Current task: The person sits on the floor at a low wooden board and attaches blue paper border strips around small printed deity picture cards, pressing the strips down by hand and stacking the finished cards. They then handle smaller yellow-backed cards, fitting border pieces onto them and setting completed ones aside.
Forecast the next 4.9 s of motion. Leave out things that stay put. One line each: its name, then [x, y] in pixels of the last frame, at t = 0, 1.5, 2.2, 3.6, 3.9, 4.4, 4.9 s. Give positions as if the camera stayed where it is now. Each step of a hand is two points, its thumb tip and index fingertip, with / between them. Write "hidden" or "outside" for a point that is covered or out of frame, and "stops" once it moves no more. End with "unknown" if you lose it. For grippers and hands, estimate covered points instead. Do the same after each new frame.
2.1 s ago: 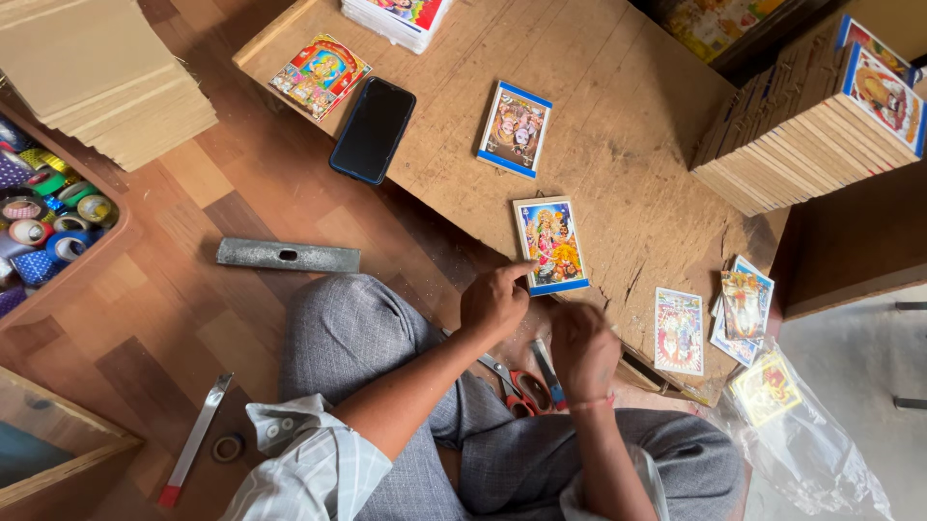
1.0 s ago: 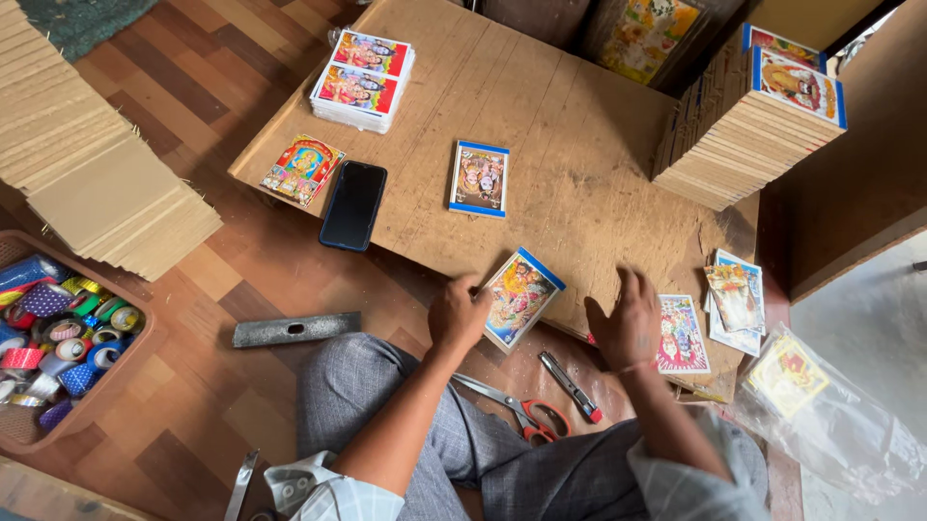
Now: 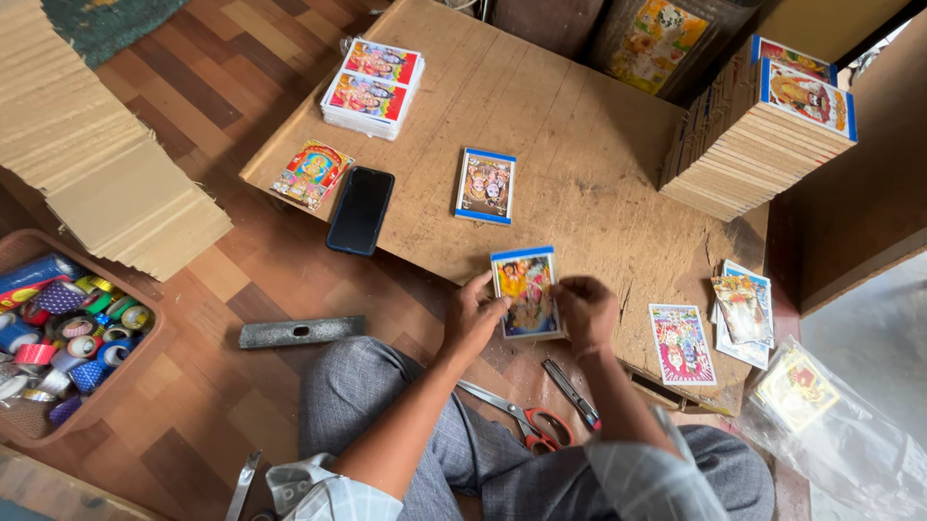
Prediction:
blue-edged orange goddess picture plaque: [527, 294] [528, 245] stops
left hand: [505, 299]/[499, 275] [524, 341]/[513, 294] [514, 302]/[487, 322] [536, 278]/[534, 285] [539, 275]/[537, 281] [534, 273]/[536, 279] [522, 263]/[523, 271]
right hand: [560, 287]/[559, 280] [533, 329]/[531, 326] [562, 282]/[562, 283] [588, 258]/[588, 255] [592, 255]/[590, 252] [553, 264]/[589, 248] [590, 262]/[592, 271]

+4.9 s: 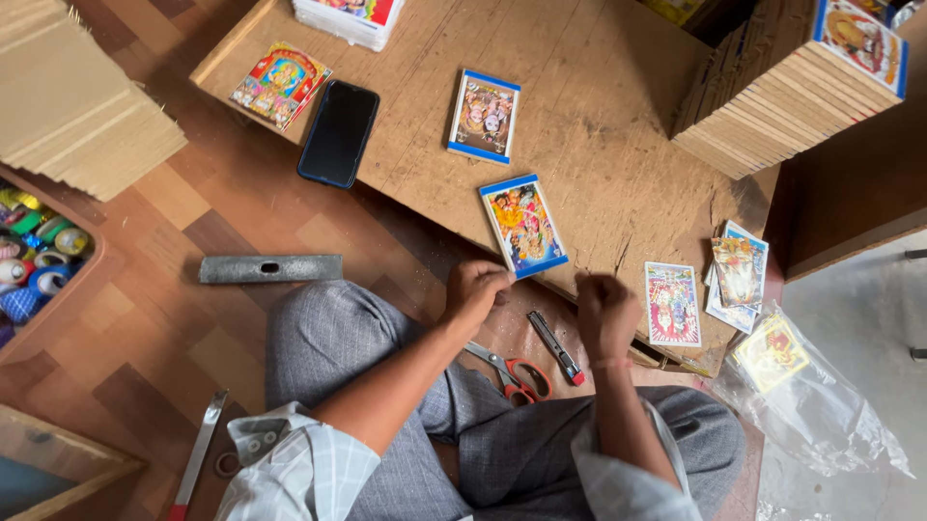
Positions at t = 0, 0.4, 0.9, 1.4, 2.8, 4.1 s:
blue-edged orange goddess picture plaque: [523, 226] [521, 218] [520, 218] [518, 214] [513, 212] [468, 156]
red and silver utility knife: [555, 347] [558, 347] [562, 346] [541, 308] [494, 362] [494, 362]
left hand: [513, 273]/[513, 280] [513, 262]/[507, 233] [506, 262]/[510, 238] [500, 263]/[507, 238] [490, 257]/[504, 237] [431, 180]/[448, 198]
right hand: [581, 277]/[582, 284] [533, 324]/[548, 322] [562, 326]/[555, 324] [535, 323]/[548, 294] [523, 270]/[546, 244] [465, 216]/[500, 181]

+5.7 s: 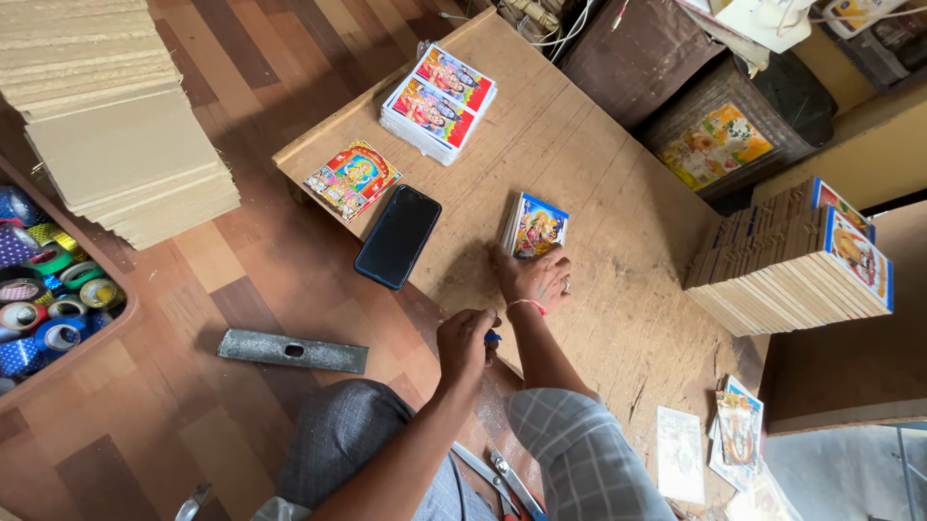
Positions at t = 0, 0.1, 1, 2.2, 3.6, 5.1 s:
blue-edged orange goddess picture plaque: [539, 229] [535, 230] [633, 309] stops
small blue tape roll: [491, 340] [488, 342] [497, 353] [164, 279] [465, 418] hidden
tan rectangular backing board: [123, 145] [123, 145] [123, 145] [144, 177] [523, 392] [527, 391]
pink deity couple picture card: [681, 454] [681, 454] [681, 454] [681, 454] [656, 457] [533, 396]
left hand: [489, 310]/[495, 325] [486, 314]/[493, 326] [499, 324]/[502, 334] [160, 203]/[156, 204] [482, 396]/[476, 401] [490, 379]/[486, 377]
right hand: [492, 246]/[559, 249] [494, 259]/[551, 251] [609, 364]/[647, 340] [639, 437]/[656, 413] [674, 475]/[685, 472] [568, 414]/[567, 412]

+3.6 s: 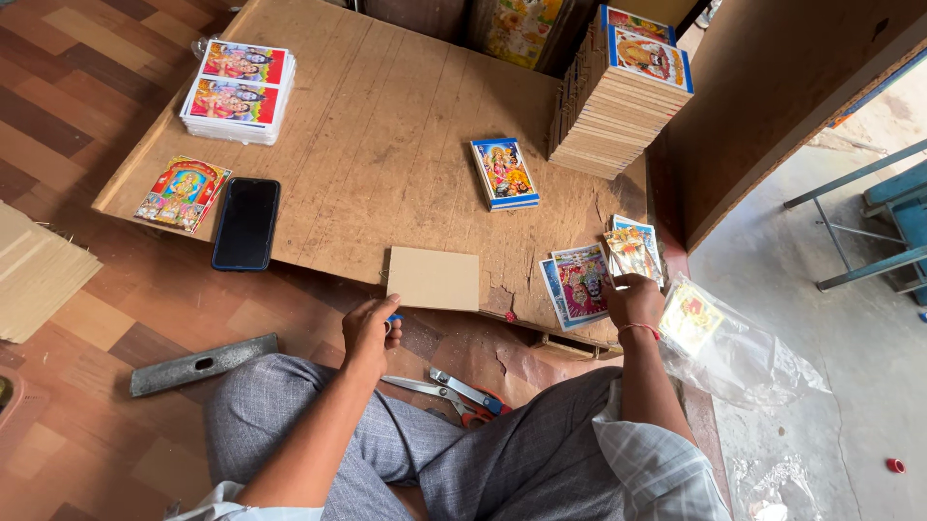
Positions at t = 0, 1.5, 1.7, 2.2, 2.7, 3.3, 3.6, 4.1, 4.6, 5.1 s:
tan rectangular backing board: [433, 278] [436, 275] [433, 273] [430, 268] [432, 273] [434, 273] [433, 272] [431, 258] [427, 267] [424, 267]
pink deity couple picture card: [582, 282] [437, 274] [433, 271] [431, 266] [432, 270] [435, 270] [435, 270] [430, 255] [427, 265] [424, 265]
left hand: [396, 297]/[396, 305] [393, 278]/[393, 280] [380, 265]/[375, 269] [393, 267]/[383, 270] [394, 270]/[387, 275] [397, 270]/[387, 274] [398, 270]/[389, 276] [378, 263]/[378, 277] [402, 283]/[403, 288] [417, 285]/[412, 295]
right hand: [604, 289]/[614, 284] [477, 276]/[478, 276] [470, 276]/[472, 274] [466, 268]/[469, 266] [465, 273]/[471, 269] [468, 273]/[478, 269] [462, 304]/[475, 228] [431, 303]/[483, 246] [454, 306]/[474, 269] [452, 303]/[455, 283]

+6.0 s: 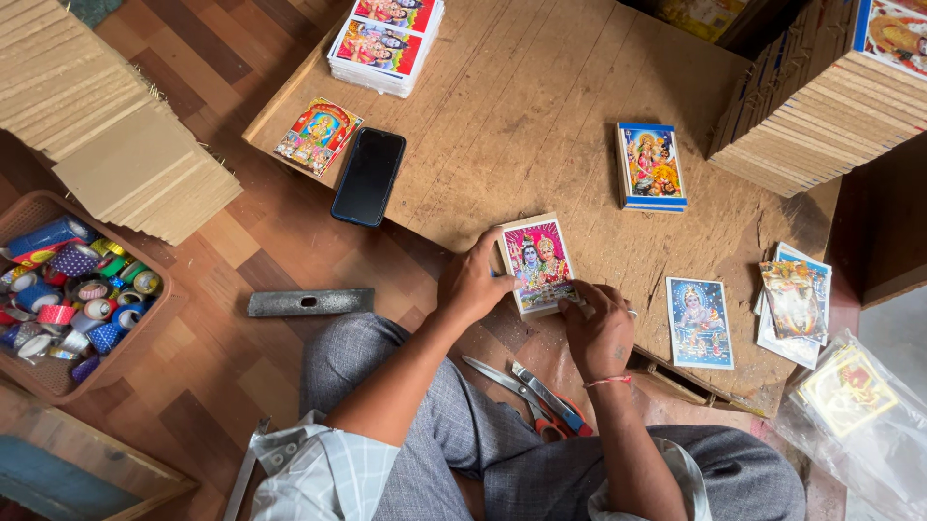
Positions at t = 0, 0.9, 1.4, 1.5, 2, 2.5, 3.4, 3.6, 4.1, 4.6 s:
small blue tape roll: hidden [492, 267] [478, 255] [474, 251] [482, 256] [484, 258] hidden hidden hidden hidden
left hand: [519, 282]/[496, 226] [522, 279]/[502, 226] [508, 257]/[490, 226] [501, 249]/[485, 227] [511, 263]/[493, 231] stops
right hand: [565, 303]/[573, 283] [566, 305]/[576, 285] [565, 306]/[581, 289] [560, 299]/[586, 284] [551, 267]/[576, 263] [552, 266]/[576, 265] [592, 295]/[600, 285] [587, 319]/[597, 304] [589, 303]/[595, 299] [588, 304]/[592, 299]

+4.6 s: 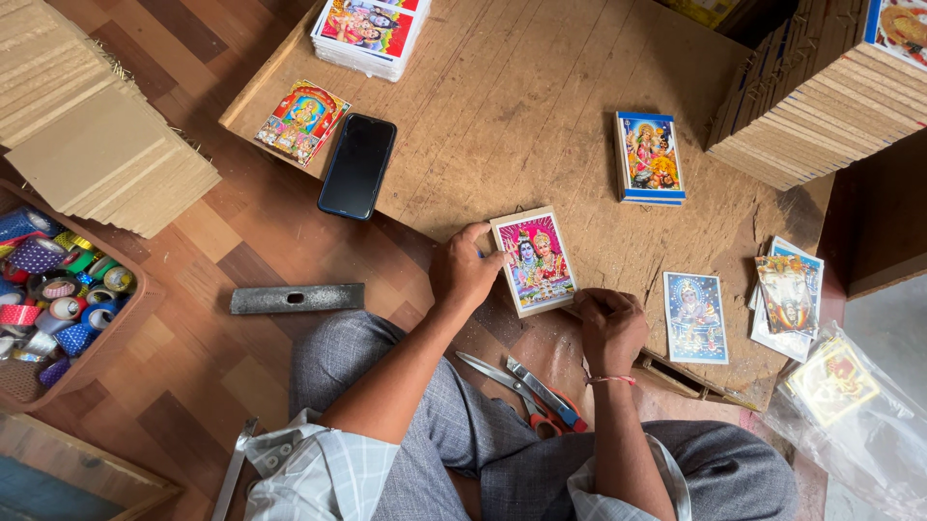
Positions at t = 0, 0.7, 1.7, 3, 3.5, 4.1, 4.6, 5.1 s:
left hand: [503, 255]/[484, 225] [505, 254]/[484, 227] [511, 273]/[500, 280] [544, 349]/[534, 294] [530, 319]/[508, 334] [526, 304]/[518, 307] stops
right hand: [582, 296]/[586, 291] [581, 294]/[586, 291] [581, 305]/[588, 292] [552, 329]/[548, 327] [594, 299]/[593, 302] [587, 288]/[590, 291] [587, 288]/[593, 292] [587, 291]/[589, 284]

